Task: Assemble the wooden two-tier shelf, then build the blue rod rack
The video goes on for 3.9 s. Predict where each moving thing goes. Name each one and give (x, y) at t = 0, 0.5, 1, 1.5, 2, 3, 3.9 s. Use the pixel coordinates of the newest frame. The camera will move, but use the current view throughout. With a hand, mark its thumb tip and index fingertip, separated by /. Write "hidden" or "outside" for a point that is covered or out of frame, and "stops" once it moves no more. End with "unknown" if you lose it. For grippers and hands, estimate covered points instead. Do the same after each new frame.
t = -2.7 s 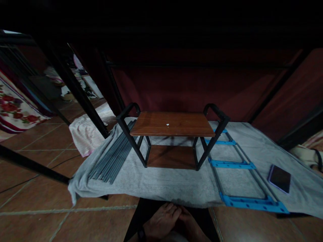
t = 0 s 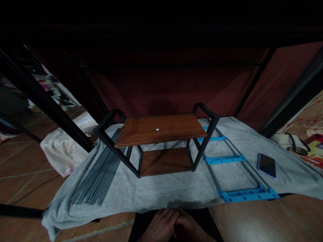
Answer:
left hand: (173, 226)/(179, 220) (141, 189)/(144, 192) (117, 187)/(125, 189) (164, 197)/(166, 197) (175, 203)/(180, 195) (173, 203)/(183, 192) (76, 153)/(78, 148)

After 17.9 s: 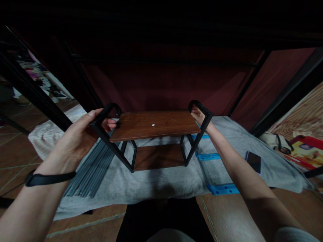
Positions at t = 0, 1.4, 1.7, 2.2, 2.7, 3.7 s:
left hand: (98, 111)/(108, 112) (95, 138)/(103, 137) (98, 141)/(100, 143) (102, 150)/(104, 148) (121, 172)/(122, 166) (132, 174)/(132, 172)
right hand: (190, 113)/(191, 111) (209, 143)/(207, 141) (209, 153)/(210, 156) (203, 162)/(202, 162) unknown

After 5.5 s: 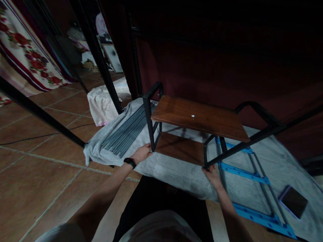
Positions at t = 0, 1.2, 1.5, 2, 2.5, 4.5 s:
left hand: (151, 154)/(152, 152) (152, 152)/(152, 150) (150, 153)/(152, 149) (148, 142)/(147, 143) (143, 131)/(143, 130) unknown
right hand: (204, 169)/(204, 169) (204, 169)/(203, 166) (205, 170)/(203, 167) (207, 174)/(204, 168) (208, 174)/(204, 168) (311, 147)/(302, 144)

